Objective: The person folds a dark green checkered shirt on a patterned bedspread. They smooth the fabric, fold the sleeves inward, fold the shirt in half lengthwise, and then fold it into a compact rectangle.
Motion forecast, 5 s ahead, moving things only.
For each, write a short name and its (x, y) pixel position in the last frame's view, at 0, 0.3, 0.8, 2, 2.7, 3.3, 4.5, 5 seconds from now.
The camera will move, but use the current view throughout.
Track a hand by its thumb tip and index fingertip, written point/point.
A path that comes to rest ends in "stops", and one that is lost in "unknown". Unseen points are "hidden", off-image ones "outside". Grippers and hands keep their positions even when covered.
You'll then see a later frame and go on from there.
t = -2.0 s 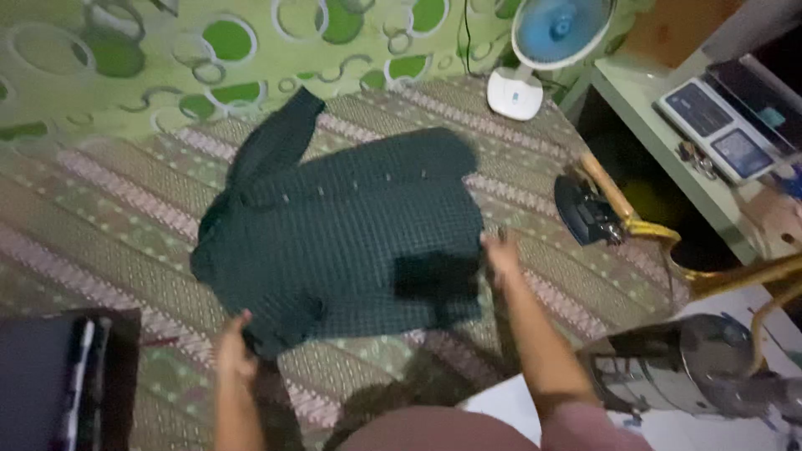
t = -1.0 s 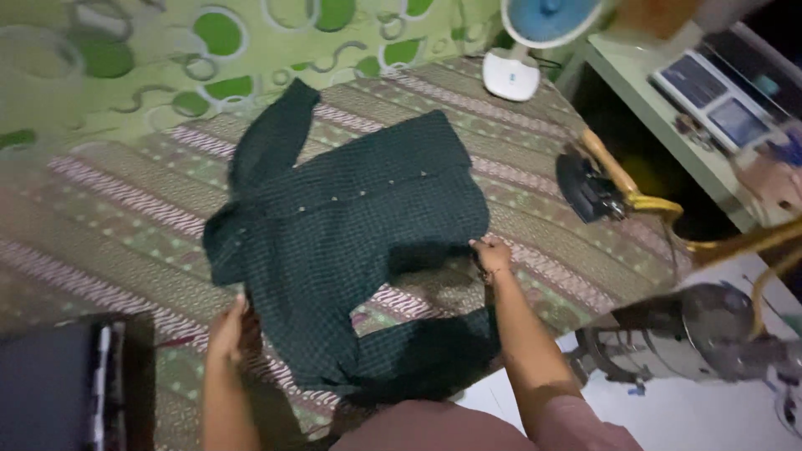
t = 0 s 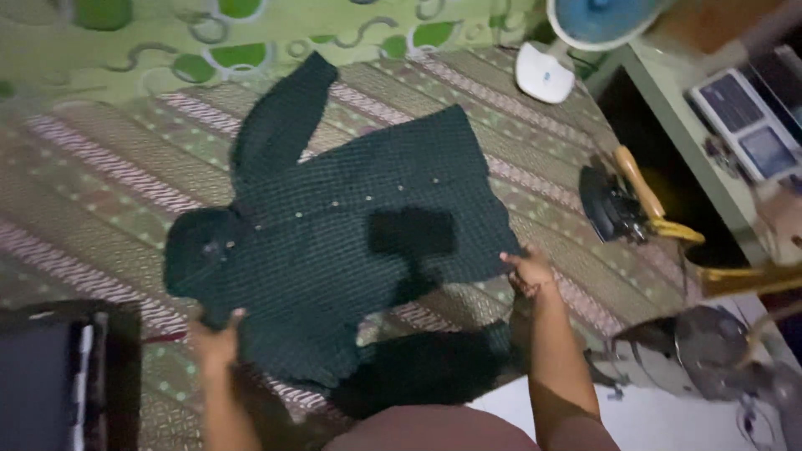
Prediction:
dark green checkered shirt: (338, 238) (344, 239) (341, 240) (338, 233) (337, 233) (339, 229) (354, 231) (353, 230)
left hand: (239, 315)/(201, 311) (241, 313)/(189, 300) (367, 312)/(338, 284) (363, 311)/(337, 281) (361, 313)/(336, 283) (363, 314)/(338, 285) (403, 291)/(375, 258) (413, 308)/(389, 267)
right hand: (508, 258)/(514, 257) (504, 266)/(510, 249) (492, 217)/(504, 221) (484, 202)/(481, 199) (490, 197)/(500, 188) (494, 174)/(499, 177) (504, 247)/(522, 237) (453, 252)/(456, 249)

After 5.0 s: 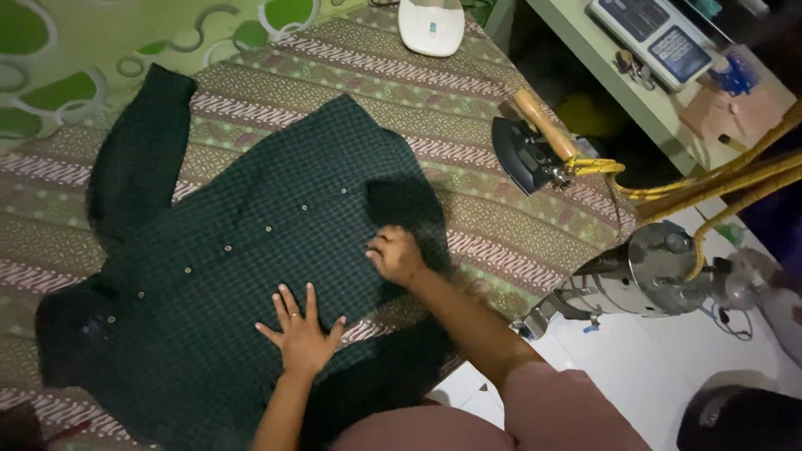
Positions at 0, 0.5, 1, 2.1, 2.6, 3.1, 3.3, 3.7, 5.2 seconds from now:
dark green checkered shirt: (248, 263) (242, 268) (241, 267) (250, 261) (243, 267) (262, 257) (270, 259) (252, 259) (264, 270)
left hand: (343, 322)/(305, 287) (343, 329)/(313, 295) (338, 331)/(308, 298) (231, 325)/(194, 314) (171, 369)/(119, 381) (131, 385)/(131, 387) (144, 392)/(130, 390) (103, 338)/(68, 346) (280, 397)/(287, 375)
right hand: (368, 253)/(370, 247) (333, 275)/(327, 245) (378, 201)/(388, 207) (386, 183)/(410, 165) (372, 227)/(381, 199) (435, 221)/(449, 218) (436, 226)/(457, 217) (303, 283)/(308, 254) (448, 238)/(454, 227)

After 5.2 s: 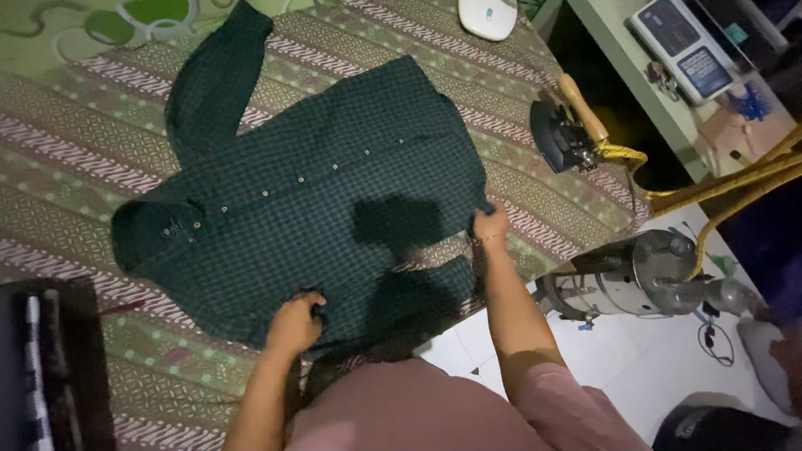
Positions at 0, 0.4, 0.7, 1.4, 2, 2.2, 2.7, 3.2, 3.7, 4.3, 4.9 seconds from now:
dark green checkered shirt: (313, 207) (313, 204) (302, 204) (314, 216) (328, 231) (324, 236) (330, 227) (333, 223) (331, 220) (321, 227) (308, 208)
left hand: (314, 322)/(322, 304) (338, 259)/(314, 239) (248, 293)/(213, 280) (192, 330)/(175, 325) (193, 351)/(164, 332) (182, 277)/(138, 264) (188, 202)/(176, 215) (203, 200)/(181, 209) (151, 159)/(111, 147) (156, 218)/(149, 223) (280, 178)/(250, 157)
right hand: (480, 212)/(486, 204) (390, 214)/(393, 192) (445, 185)/(461, 163) (479, 195)/(490, 203) (497, 197)/(497, 191) (467, 179)/(482, 161) (421, 118)/(435, 108) (407, 97)/(420, 98) (411, 97)/(419, 90) (413, 98)/(414, 85) (300, 192)/(285, 165)

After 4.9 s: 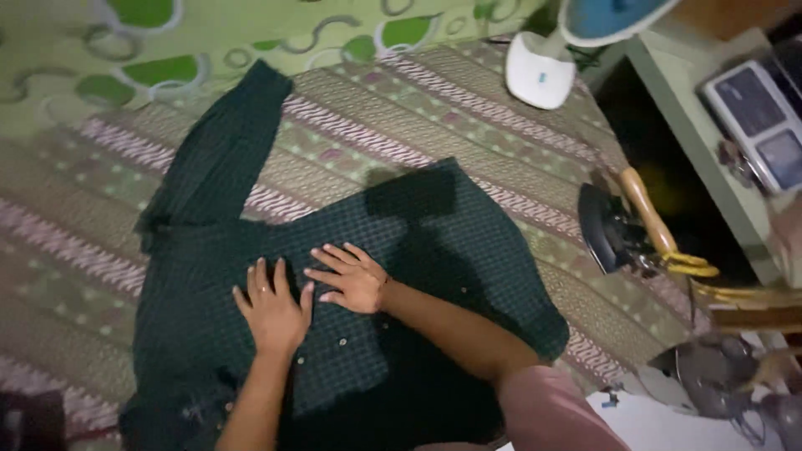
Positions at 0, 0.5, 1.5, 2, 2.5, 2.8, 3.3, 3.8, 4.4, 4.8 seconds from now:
dark green checkered shirt: (332, 319) (338, 317) (344, 314) (346, 314) (342, 321) (339, 313) (342, 305) (343, 305) (347, 296) (349, 292)
left hand: (304, 287)/(273, 264) (306, 307)/(273, 278) (374, 351)/(369, 324) (382, 353)/(376, 319) (377, 357)/(363, 321) (339, 310)/(319, 278) (365, 276)/(326, 246) (271, 273)/(221, 258) (153, 325)/(124, 330) (156, 323)/(154, 325)
right hand: (325, 293)/(312, 261) (485, 205)/(490, 195) (518, 255)/(525, 253) (513, 267)/(527, 251) (462, 275)/(484, 244) (406, 273)/(404, 244) (367, 254)/(360, 222) (405, 184)/(416, 158) (316, 224)/(321, 192) (266, 309)/(247, 279)

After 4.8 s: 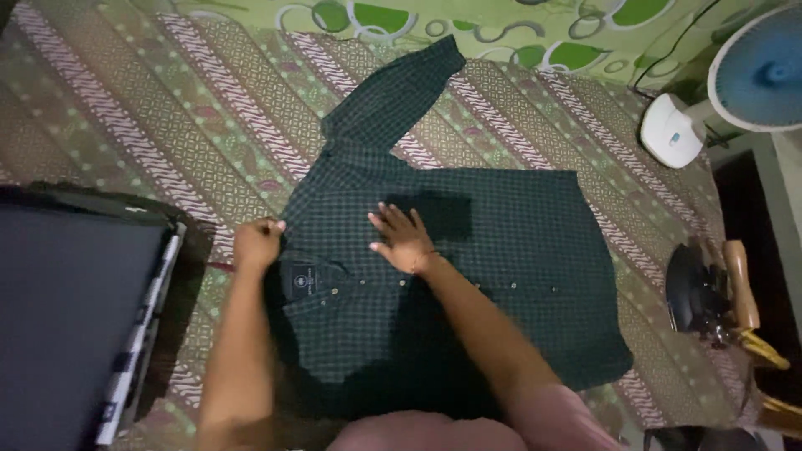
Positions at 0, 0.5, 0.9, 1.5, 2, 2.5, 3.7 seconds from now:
dark green checkered shirt: (439, 266) (444, 271) (446, 281) (449, 279) (448, 291) (432, 324) (429, 229)
left hand: (277, 227)/(272, 228) (270, 264)/(264, 257) (276, 286)/(243, 268) (317, 353)/(316, 350) (301, 332)/(292, 362) (190, 348)/(174, 347) (304, 266)/(269, 256)
right hand: (372, 250)/(369, 218) (342, 287)/(342, 279) (367, 293)/(368, 275) (548, 367)/(572, 357) (605, 371)/(632, 368) (697, 383)/(695, 364) (499, 319)/(510, 312)

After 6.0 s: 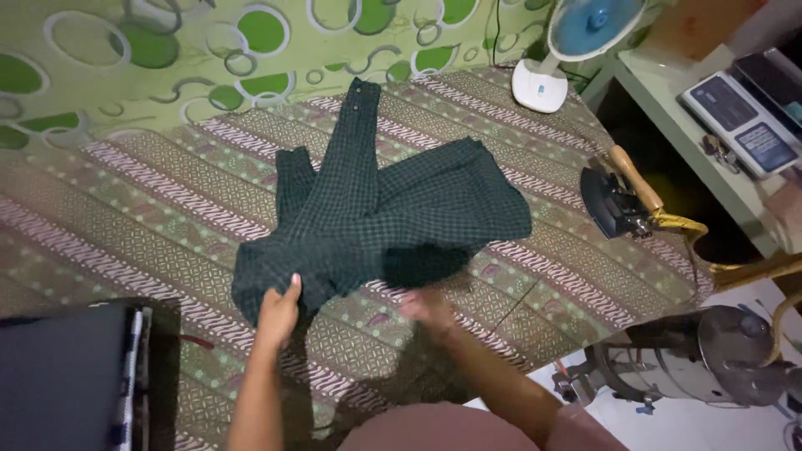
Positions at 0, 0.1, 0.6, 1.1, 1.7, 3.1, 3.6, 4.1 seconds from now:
dark green checkered shirt: (370, 232) (372, 231) (385, 234) (343, 239) (341, 240) (334, 183) (376, 184) (366, 211)
left hand: (295, 277)/(301, 291) (292, 264)/(301, 268) (325, 334)/(322, 328) (194, 261)/(216, 233) (253, 311)/(242, 326) (166, 179)/(191, 185) (207, 260)/(234, 254) (313, 367)/(296, 333)
right hand: (417, 301)/(421, 300) (361, 322)/(374, 294) (380, 294)/(375, 279) (361, 374)/(357, 329) (502, 258)/(506, 253) (492, 127)/(488, 129) (518, 182)/(517, 185) (512, 254)/(525, 230)

